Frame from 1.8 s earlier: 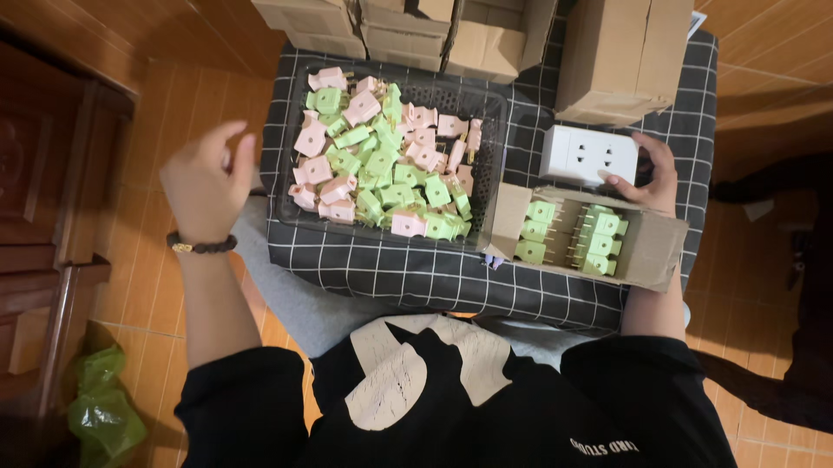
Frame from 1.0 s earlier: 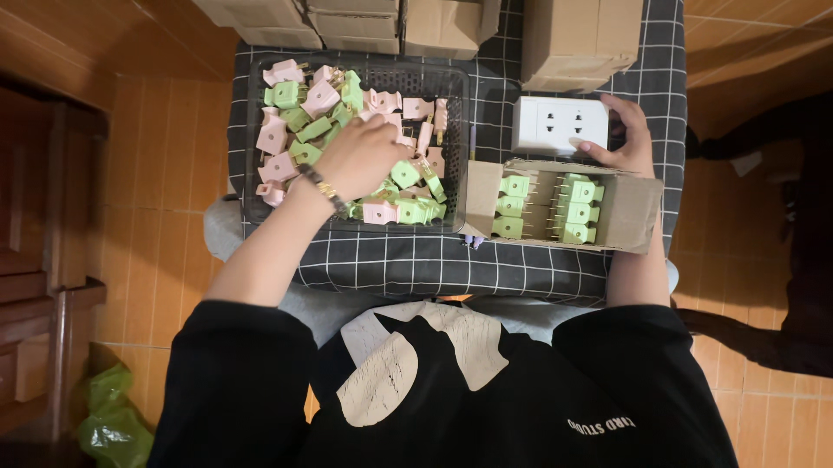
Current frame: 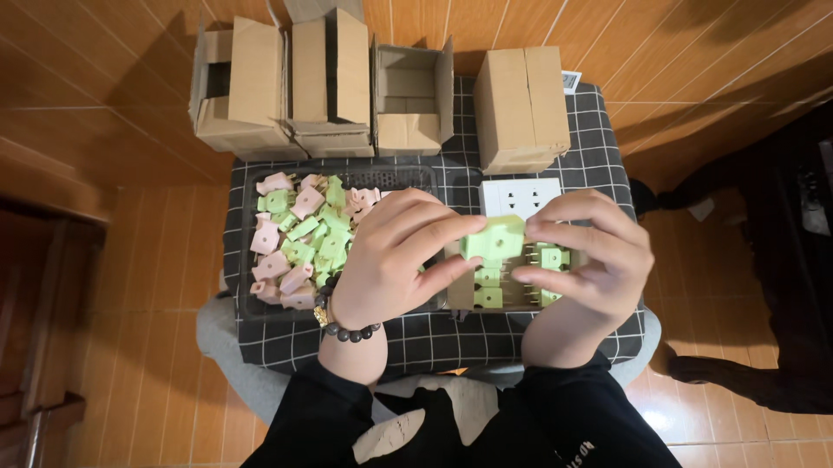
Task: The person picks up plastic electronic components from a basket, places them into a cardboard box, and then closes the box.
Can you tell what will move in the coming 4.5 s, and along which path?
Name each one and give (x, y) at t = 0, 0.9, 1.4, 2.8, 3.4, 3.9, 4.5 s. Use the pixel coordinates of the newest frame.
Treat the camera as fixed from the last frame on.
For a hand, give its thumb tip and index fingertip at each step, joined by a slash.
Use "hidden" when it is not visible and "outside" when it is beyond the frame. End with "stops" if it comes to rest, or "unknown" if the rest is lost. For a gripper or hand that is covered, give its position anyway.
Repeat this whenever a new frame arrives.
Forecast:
light green two-pin plug: (495, 239) (494, 241) (485, 233) (475, 231) (479, 243) (484, 240) (488, 229)
left hand: (481, 258)/(476, 222) (482, 270)/(475, 220) (469, 234)/(470, 201) (477, 251)/(467, 205) (480, 274)/(463, 229) (485, 225)/(486, 208) (483, 259)/(476, 203)
right hand: (509, 274)/(526, 233) (517, 269)/(513, 226) (501, 255)/(510, 218) (500, 257)/(516, 204) (494, 271)/(498, 240) (475, 260)/(488, 242) (502, 238)/(507, 211)

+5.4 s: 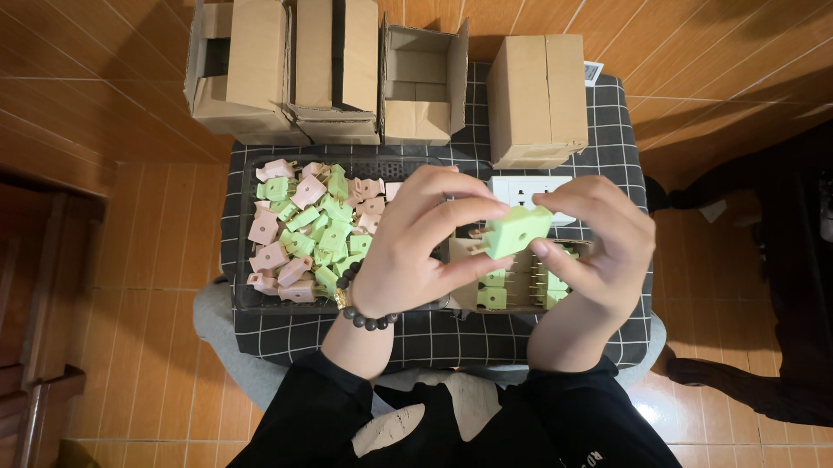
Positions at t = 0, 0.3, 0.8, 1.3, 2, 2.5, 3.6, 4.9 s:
light green two-pin plug: (517, 231) (520, 229) (524, 225) (537, 249) (524, 242) (527, 238) (521, 241) (509, 239)
left hand: (507, 251)/(499, 208) (494, 234)/(504, 205) (496, 235)/(504, 208) (522, 258)/(523, 235) (491, 226)/(534, 202) (500, 237)/(524, 196) (506, 262)/(509, 188) (517, 266)/(505, 208)
right hand: (530, 236)/(537, 204) (535, 235)/(552, 217) (539, 233)/(553, 222) (532, 247)/(526, 214) (529, 253)/(539, 216) (521, 250)/(544, 221) (528, 260)/(548, 215) (529, 245)/(530, 211)

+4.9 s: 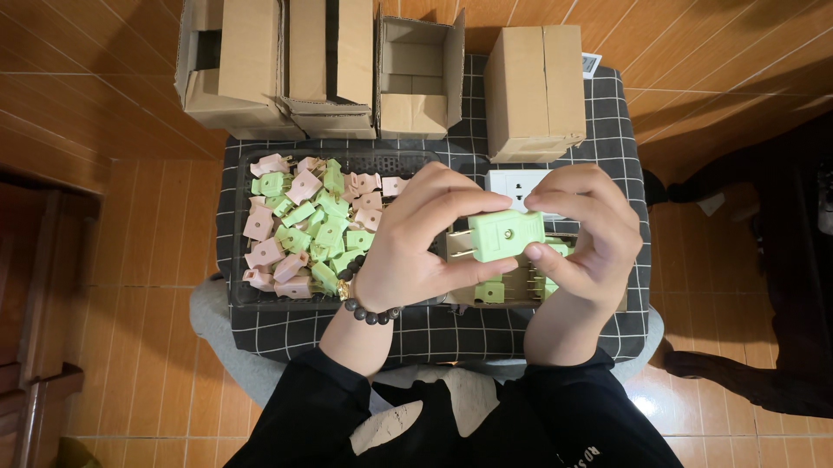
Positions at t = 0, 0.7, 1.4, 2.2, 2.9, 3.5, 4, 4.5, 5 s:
light green two-pin plug: (506, 234) (533, 222) (540, 197) (545, 181) (562, 181) (580, 181) (522, 261) (503, 245) (492, 252)
left hand: (515, 261)/(502, 202) (542, 251)/(538, 201) (542, 187)/(523, 184) (526, 175)/(550, 190) (556, 186)/(553, 192) (574, 203)/(589, 180) (512, 260)/(519, 251) (495, 260)/(491, 267) (484, 269)/(477, 266)
right hand: (527, 240)/(527, 205) (637, 208)/(639, 183) (551, 206)/(561, 166) (541, 211)/(558, 171) stops

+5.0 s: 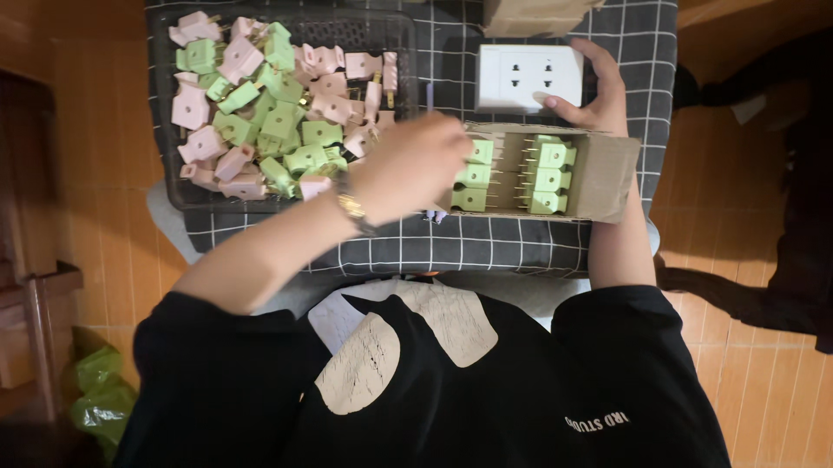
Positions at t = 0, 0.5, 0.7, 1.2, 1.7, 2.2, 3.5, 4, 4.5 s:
light green two-pin plug: (384, 153) (384, 153) (384, 153) (394, 152) (376, 123) (525, 186) (485, 92) (469, 106) (462, 107)
left hand: (460, 170)/(452, 167) (374, 149)/(368, 131) (366, 145)/(371, 134) (380, 169)/(390, 145) (385, 146)/(390, 88) (485, 195)/(498, 150) (445, 143)/(439, 36) (456, 152)/(452, 53) (456, 113)/(450, 40)
right hand: (542, 103)/(569, 50) (541, 102)/(567, 49) (541, 101)/(568, 47) (542, 101)/(567, 46) (682, 76)/(702, 47) (520, 206)/(531, 136) (495, 136)/(518, 65) (486, 106)/(493, 46) (470, 117)/(492, 39)

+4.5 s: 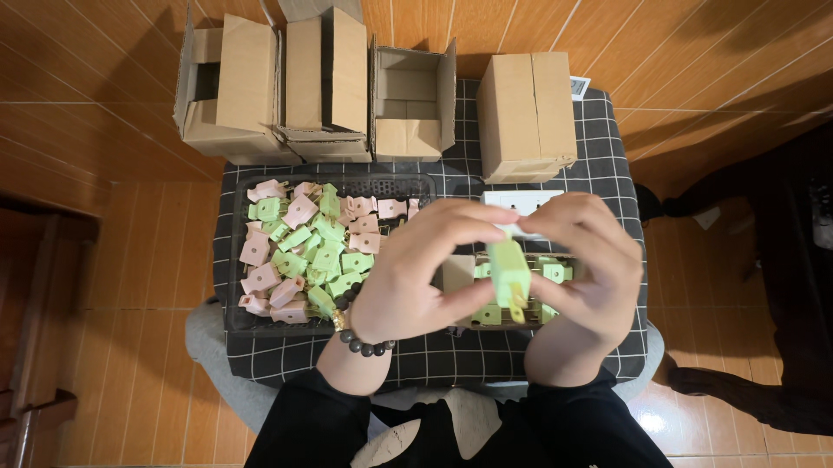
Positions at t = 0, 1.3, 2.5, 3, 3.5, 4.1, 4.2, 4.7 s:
light green two-pin plug: (509, 272) (504, 252) (517, 268) (498, 267) (500, 267) (494, 265) (496, 267) (498, 274)
left hand: (506, 276)/(502, 237) (476, 251)/(482, 218) (512, 281)/(512, 244) (508, 302)/(499, 244) (504, 299)/(501, 240) (491, 290)/(490, 237) (505, 298)/(492, 237) (500, 315)/(493, 247)
right hand: (510, 273)/(519, 223) (514, 271)/(531, 230) (501, 267)/(499, 217) (509, 292)/(511, 240) (511, 289)/(523, 241) (518, 283)/(534, 238) (520, 280)/(529, 240) (519, 295)/(523, 259)

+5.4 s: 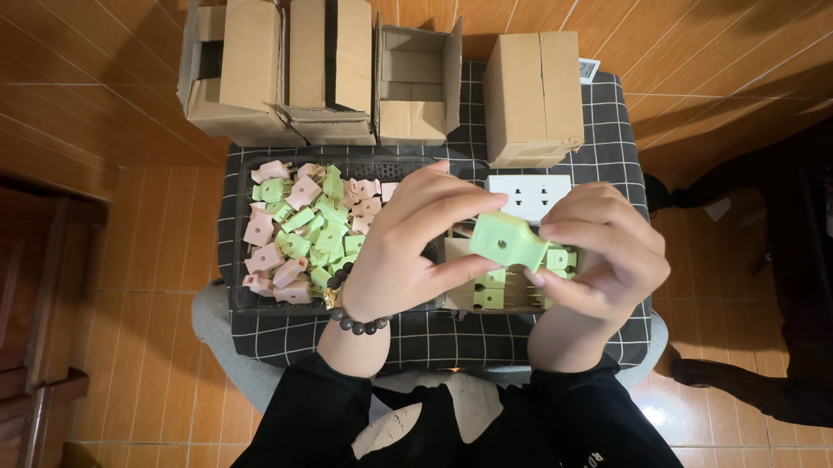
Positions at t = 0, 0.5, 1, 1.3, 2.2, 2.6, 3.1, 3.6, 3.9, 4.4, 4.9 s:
light green two-pin plug: (506, 242) (502, 247) (503, 248) (510, 254) (518, 238) (503, 240) (512, 245) (495, 241) (501, 242) (533, 186) hidden
left hand: (498, 257)/(496, 202) (502, 288)/(486, 222) (508, 290)/(500, 223) (500, 288)/(466, 245) (500, 268)/(499, 219) (503, 257)/(506, 222) (504, 250)/(518, 209) (499, 257)/(494, 214) (507, 265)/(497, 222) (528, 203)/(529, 172) (529, 182)/(527, 194)
right hand: (525, 261)/(539, 232) (516, 253)/(520, 221) (512, 245)/(515, 212) (536, 273)/(530, 240) (538, 241)/(541, 208) (517, 227)/(514, 194) (501, 271)/(529, 227) (522, 253)/(524, 209) (527, 250)/(519, 204) (584, 230)/(586, 170) (550, 206)/(556, 169)

